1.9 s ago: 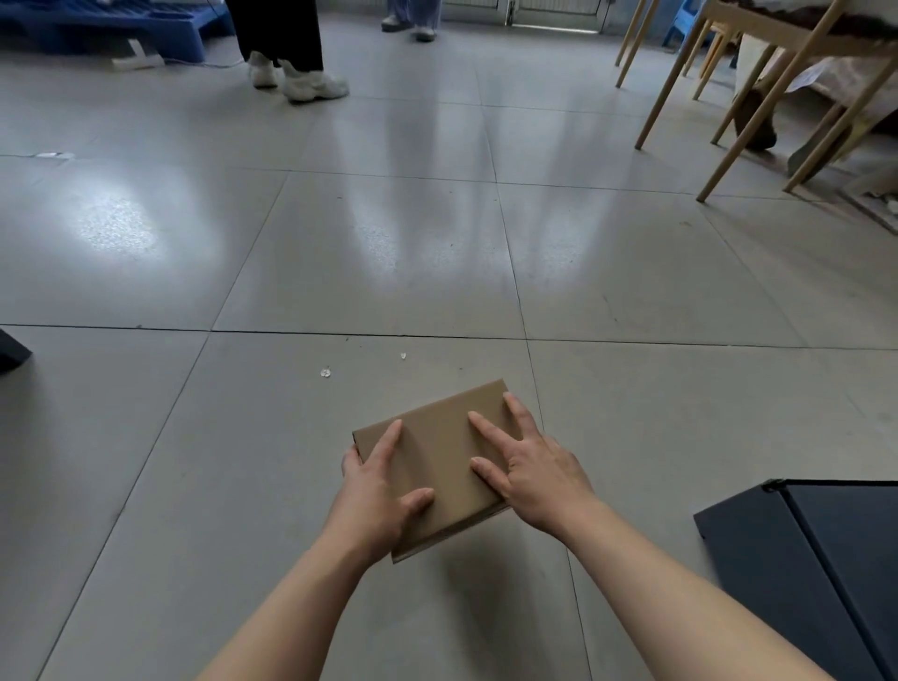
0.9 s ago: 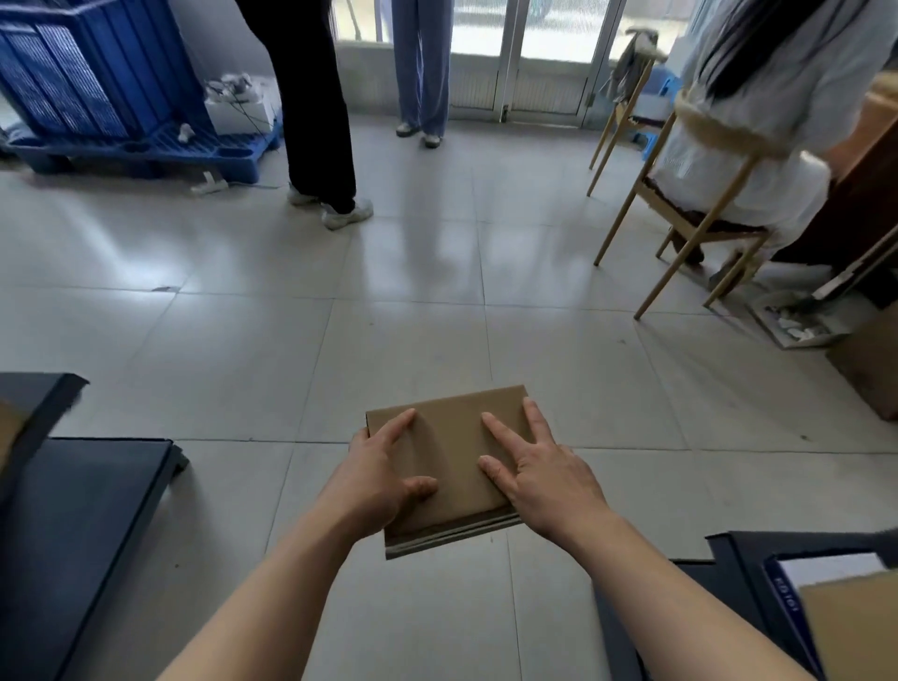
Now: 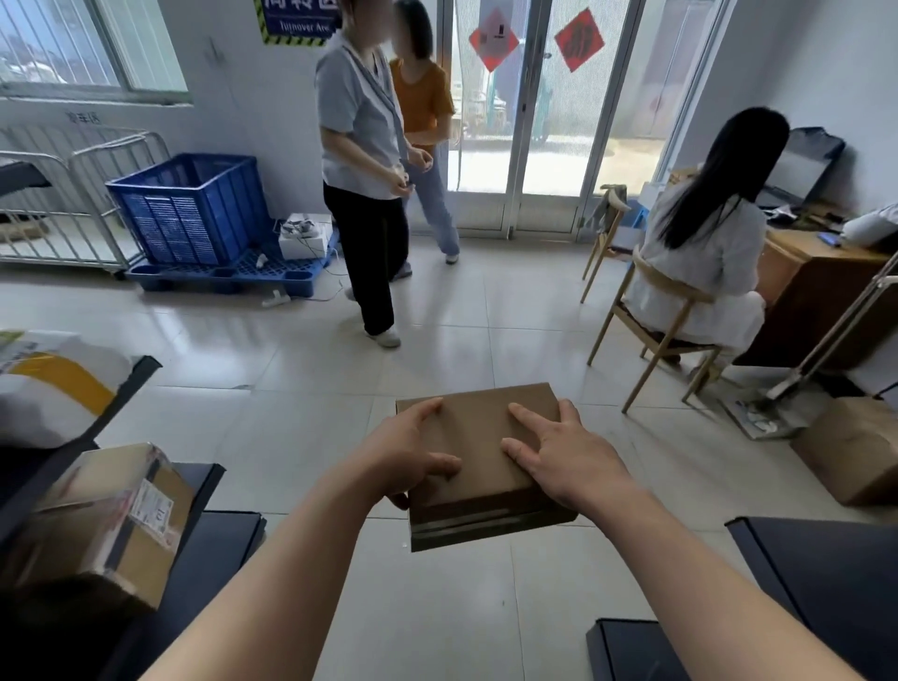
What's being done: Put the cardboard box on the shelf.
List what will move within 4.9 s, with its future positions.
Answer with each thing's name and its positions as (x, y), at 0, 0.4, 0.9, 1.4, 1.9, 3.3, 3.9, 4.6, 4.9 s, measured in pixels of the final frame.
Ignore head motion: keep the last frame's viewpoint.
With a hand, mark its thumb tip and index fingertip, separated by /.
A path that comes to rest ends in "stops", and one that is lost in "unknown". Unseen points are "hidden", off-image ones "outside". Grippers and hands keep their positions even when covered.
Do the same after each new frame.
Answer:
small brown cardboard box with white shipping label: (484, 465) (438, 501) (402, 516) (402, 518) (399, 493) (210, 664) outside outside outside
left hand: (462, 467)/(443, 396) (416, 515)/(372, 414) (369, 494)/(311, 430) (344, 469)/(312, 470) (355, 485)/(281, 446) outside outside unknown
right hand: (504, 436)/(511, 399) (461, 480)/(474, 429) (429, 509)/(484, 417) (430, 475)/(489, 431) (428, 447)/(472, 411) (254, 631)/(287, 517) outside/(39, 667) outside outside

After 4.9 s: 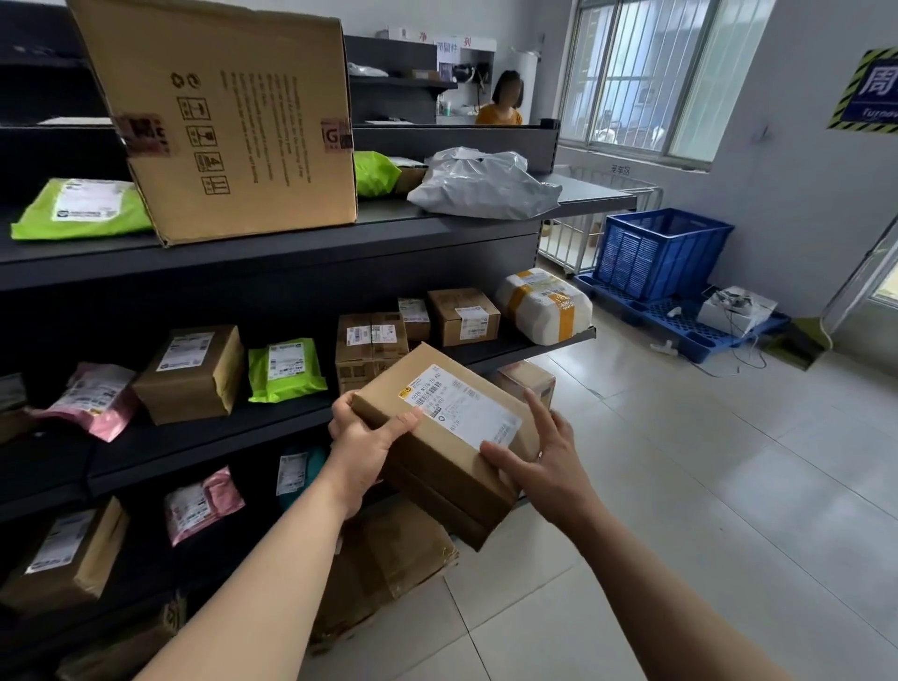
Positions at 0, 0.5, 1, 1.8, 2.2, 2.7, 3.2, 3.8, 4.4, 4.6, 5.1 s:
small brown cardboard box with white shipping label: (445, 441) (436, 449) (423, 435) (465, 435) (463, 439) (377, 449) outside hidden hidden hidden hidden
left hand: (418, 411)/(369, 389) (400, 413)/(335, 397) (398, 420)/(349, 390) (447, 460)/(401, 406) (445, 465)/(399, 414) (360, 472)/(303, 432) outside unknown
right hand: (477, 446)/(520, 385) (458, 471)/(506, 402) (449, 470)/(481, 394) (481, 478)/(493, 405) (480, 481)/(493, 406) (401, 473)/(404, 393) outside unknown

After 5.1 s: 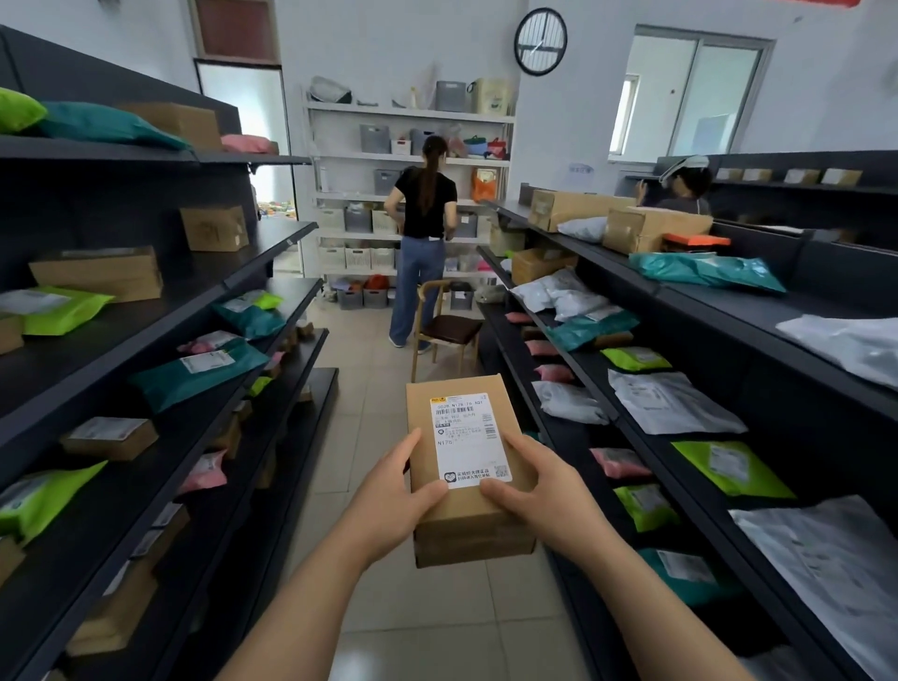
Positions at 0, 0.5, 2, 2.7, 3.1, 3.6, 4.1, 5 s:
small brown cardboard box with white shipping label: (467, 468) (393, 344) (414, 262) (413, 238) (426, 233) (442, 227) (450, 222) (430, 216)
left hand: (447, 477)/(419, 416) (378, 348)/(367, 315) (408, 263)/(402, 250) (407, 240)/(405, 230) (421, 235)/(418, 225) (438, 229)/(434, 220) (446, 223)/(445, 215) (426, 217)/(425, 211)
right hand: (483, 479)/(499, 421) (400, 348)/(412, 318) (418, 262)/(425, 251) (414, 238)/(421, 229) (427, 233)/(433, 225) (444, 227)/(450, 219) (451, 221)/(458, 214) (430, 216)/(437, 211)

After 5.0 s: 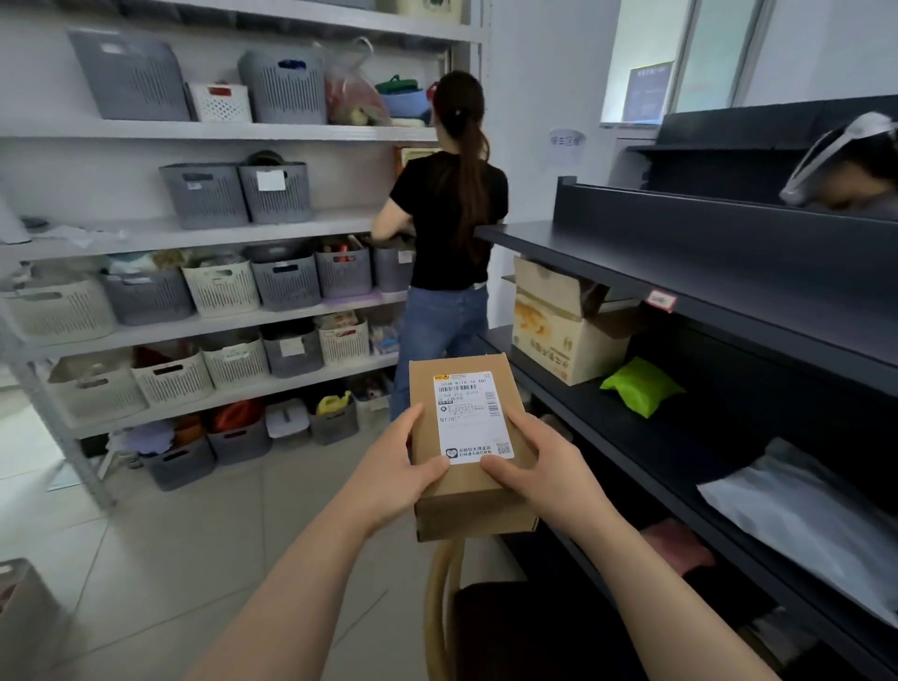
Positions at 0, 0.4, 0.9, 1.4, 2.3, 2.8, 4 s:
small brown cardboard box with white shipping label: (470, 445) (428, 373) (408, 336) (394, 322) (503, 252) (554, 217) (635, 230)
left hand: (449, 456)/(420, 395) (412, 381)/(390, 342) (394, 338)/(388, 307) (380, 323)/(386, 293) (491, 253)/(502, 224) (543, 215)/(560, 189) (630, 206)/(640, 202)
right hand: (483, 454)/(500, 398) (439, 377)/(454, 338) (411, 338)/(436, 311) (390, 324)/(425, 301) (497, 252)/(528, 230) (548, 214)/(586, 195) (644, 204)/(683, 204)

